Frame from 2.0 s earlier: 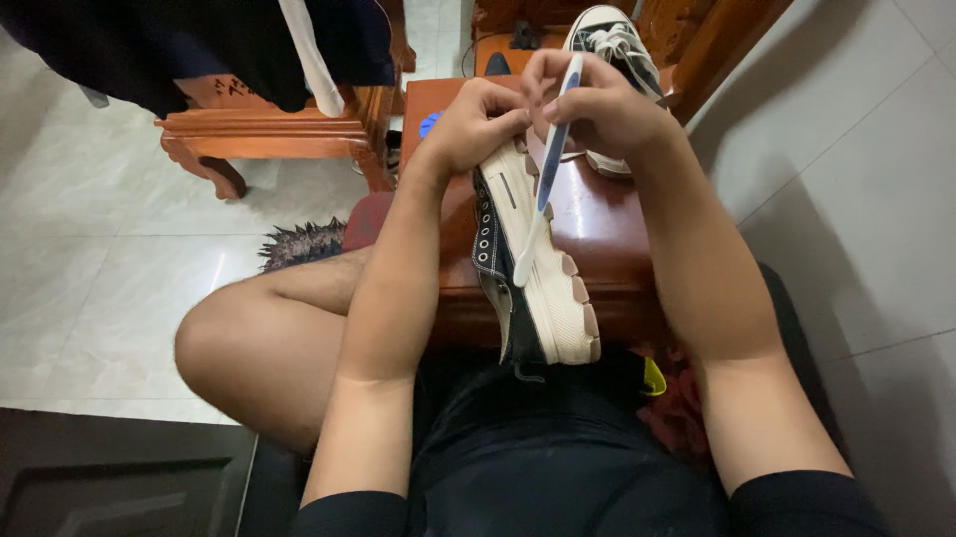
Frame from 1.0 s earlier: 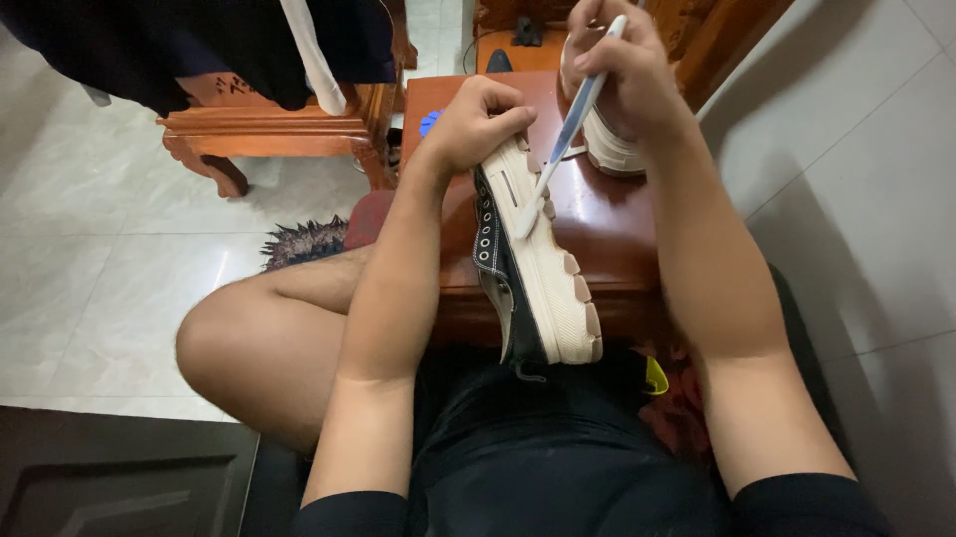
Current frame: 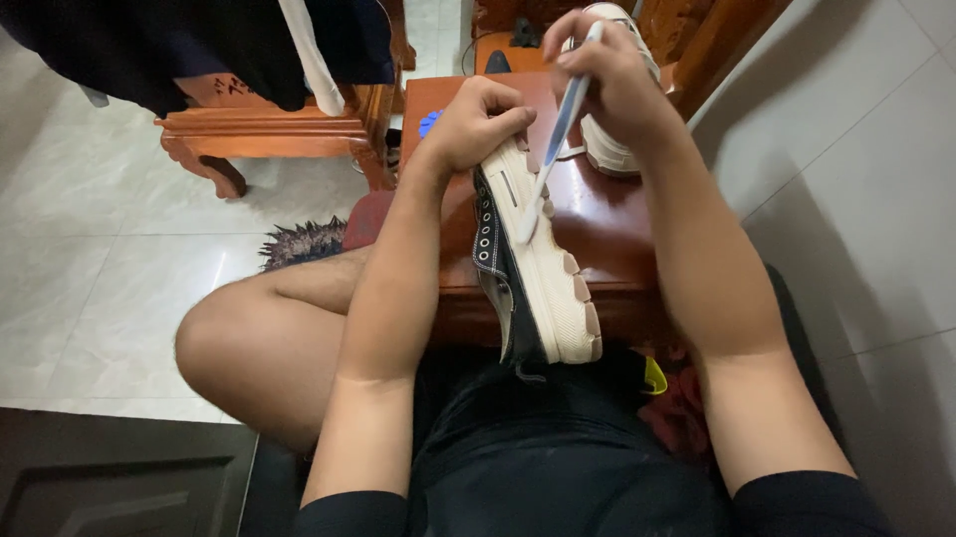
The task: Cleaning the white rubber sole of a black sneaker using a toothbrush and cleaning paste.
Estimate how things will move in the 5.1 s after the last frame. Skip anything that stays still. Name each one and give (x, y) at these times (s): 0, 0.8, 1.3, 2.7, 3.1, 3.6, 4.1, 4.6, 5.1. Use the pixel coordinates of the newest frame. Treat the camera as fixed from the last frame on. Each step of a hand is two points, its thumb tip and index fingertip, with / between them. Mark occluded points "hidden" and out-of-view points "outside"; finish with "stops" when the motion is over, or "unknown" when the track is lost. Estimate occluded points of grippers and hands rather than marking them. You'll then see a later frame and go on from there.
white and blue toothbrush: (560, 133) (541, 145) (546, 123) (546, 134) (536, 223) (532, 155) (527, 185) (548, 131) (541, 164)
left hand: (535, 115)/(517, 146) (540, 111)/(521, 145) (535, 114)/(508, 144) (535, 113)/(513, 145) (529, 121)/(498, 137) (533, 113)/(522, 144) (529, 114)/(505, 137) (532, 115)/(497, 135) (531, 113)/(514, 141)
right hand: (561, 65)/(553, 61) (562, 55)/(552, 71) (547, 29)/(553, 55) (538, 41)/(564, 71) (512, 150)/(527, 156) (525, 73)/(544, 97) (515, 108)/(536, 120) (554, 40)/(555, 52) (525, 76)/(536, 89)

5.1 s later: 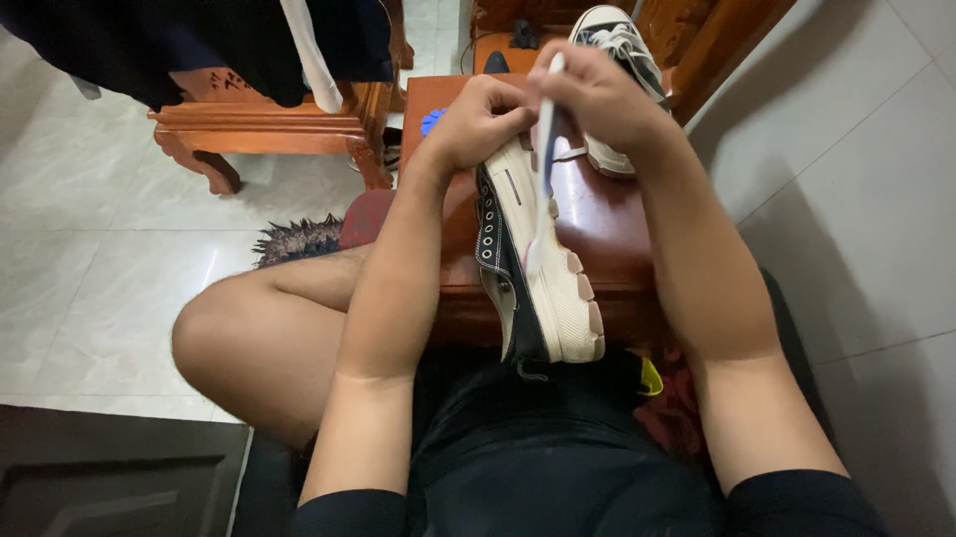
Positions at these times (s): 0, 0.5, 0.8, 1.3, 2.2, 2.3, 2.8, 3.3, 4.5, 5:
white and blue toothbrush: (545, 164) (552, 195) (560, 146) (570, 134) (559, 163) (556, 182) (561, 194) (561, 165) (557, 175) (571, 161)
left hand: (536, 112)/(519, 141) (550, 110)/(510, 139) (535, 114)/(498, 128) (537, 113)/(513, 138) (540, 113)/(509, 138) (536, 113)/(513, 138) (547, 110)/(514, 142) (535, 114)/(510, 139) (534, 114)/(520, 142) (537, 111)/(504, 135)
right hand: (532, 75)/(543, 89) (524, 116)/(537, 128) (543, 55)/(555, 77) (560, 44)/(567, 60) (539, 72)/(548, 92) (532, 91)/(540, 107) (531, 108)/(548, 121) (542, 78)/(551, 94) (529, 86)/(540, 105) (542, 80)/(560, 101)

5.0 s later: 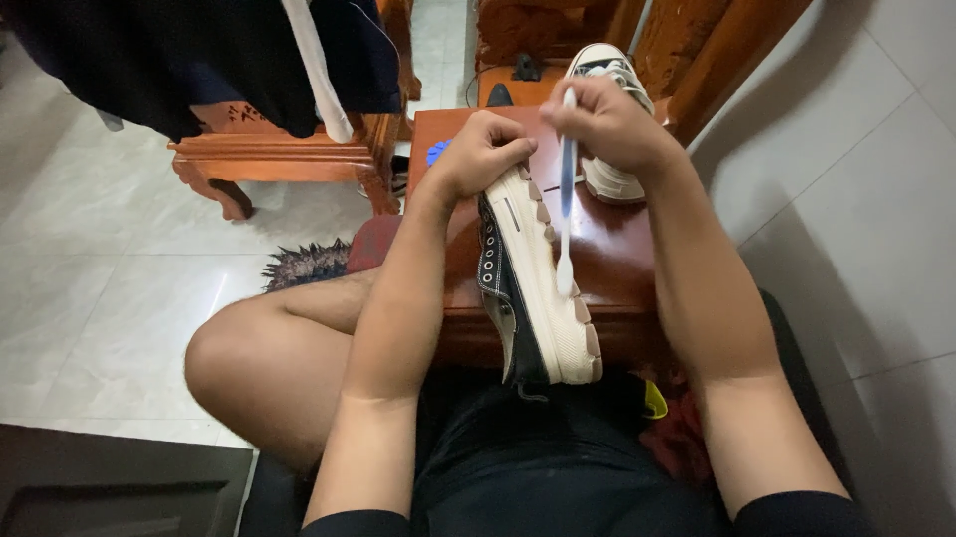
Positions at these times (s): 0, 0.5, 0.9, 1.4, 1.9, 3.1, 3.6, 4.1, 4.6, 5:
white and blue toothbrush: (568, 191) (565, 169) (552, 226) (556, 186) (548, 240) (554, 188) (559, 202) (553, 223) (557, 209) (556, 212)
right hand: (539, 118)/(556, 136) (556, 78)/(563, 101) (523, 147)/(539, 160) (538, 103)/(559, 126) (515, 166)/(534, 180) (537, 109)/(556, 132) (532, 126)/(555, 143) (518, 153)/(544, 165) (526, 136)/(549, 149) (524, 141)/(551, 154)

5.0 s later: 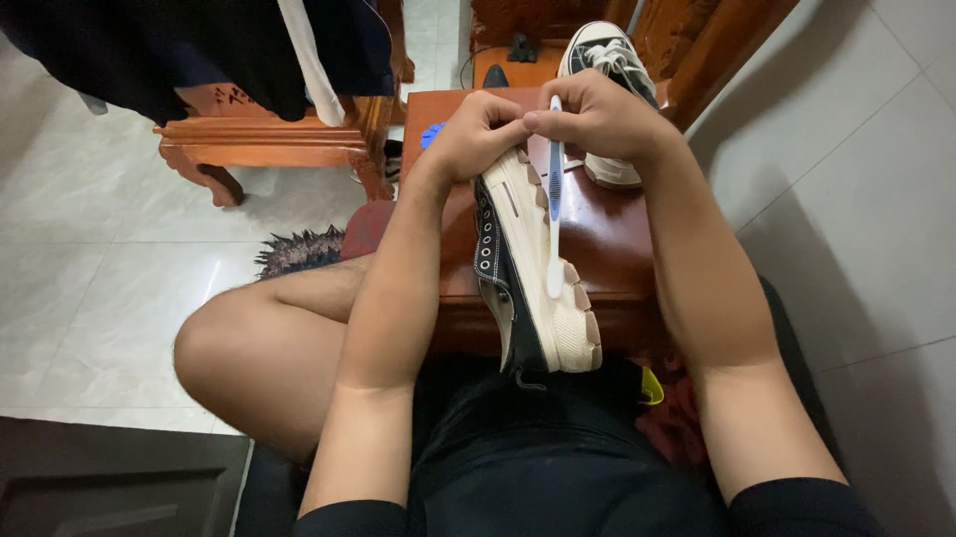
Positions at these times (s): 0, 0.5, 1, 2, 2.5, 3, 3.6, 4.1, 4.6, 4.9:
white and blue toothbrush: (556, 197) (559, 211) (548, 215) (566, 174) (569, 179) (570, 174) (551, 210) (573, 181) (564, 220) (574, 166)
left hand: (544, 120)/(504, 147) (539, 126)/(505, 149) (524, 132)/(496, 146) (535, 126)/(515, 155) stops
right hand: (523, 122)/(551, 136) (524, 134)/(550, 144) (514, 140)/(537, 155) (552, 92)/(568, 109) (547, 97)/(558, 107) (560, 102)/(558, 97) (524, 144)/(537, 150) (548, 109)/(559, 120) (532, 152)/(547, 159) (552, 100)/(568, 107)

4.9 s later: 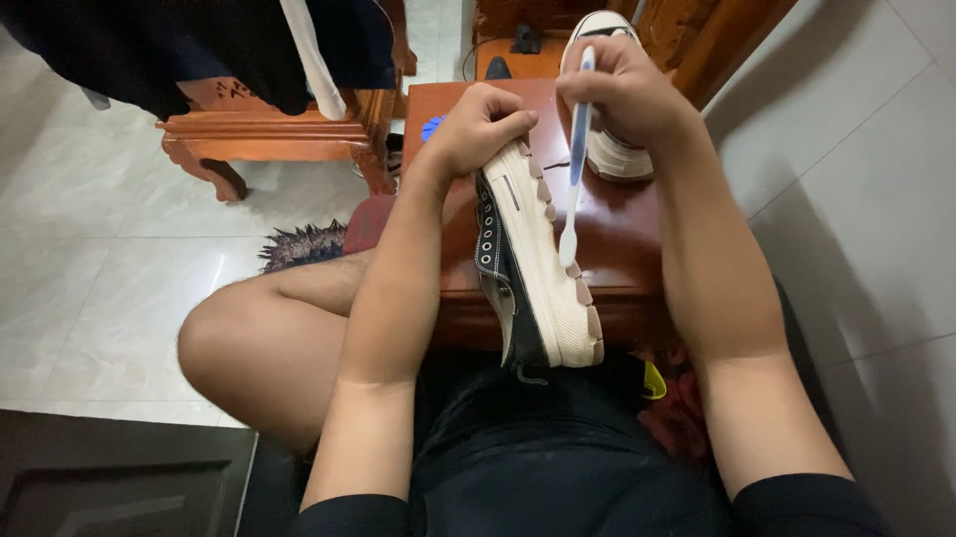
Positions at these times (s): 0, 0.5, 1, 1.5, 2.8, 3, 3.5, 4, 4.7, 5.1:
white and blue toothbrush: (577, 158) (567, 212) (573, 214) (574, 215) (564, 198) (565, 195) (556, 210) (542, 212) (550, 172) (546, 192)
right hand: (554, 91)/(570, 99) (534, 150)/(549, 154) (542, 151)/(558, 150) (542, 153)/(556, 151) (542, 132)/(552, 139) (545, 127)/(555, 132) (530, 143)/(542, 152) (519, 145)/(541, 151) (540, 93)/(551, 97) (528, 121)/(538, 124)

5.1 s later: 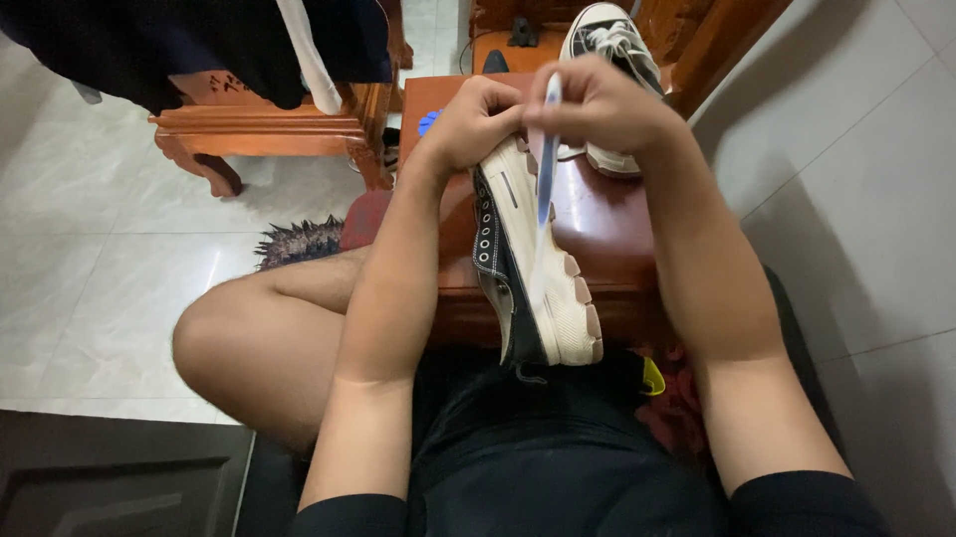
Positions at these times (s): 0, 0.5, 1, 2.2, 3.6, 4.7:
white and blue toothbrush: (545, 188) (546, 150) (560, 140) (550, 155) (547, 171) (556, 155)
right hand: (528, 115)/(537, 119) (534, 70)/(549, 82) (550, 54)/(561, 68) (536, 76)/(552, 89) (533, 92)/(543, 99) (550, 71)/(560, 81)

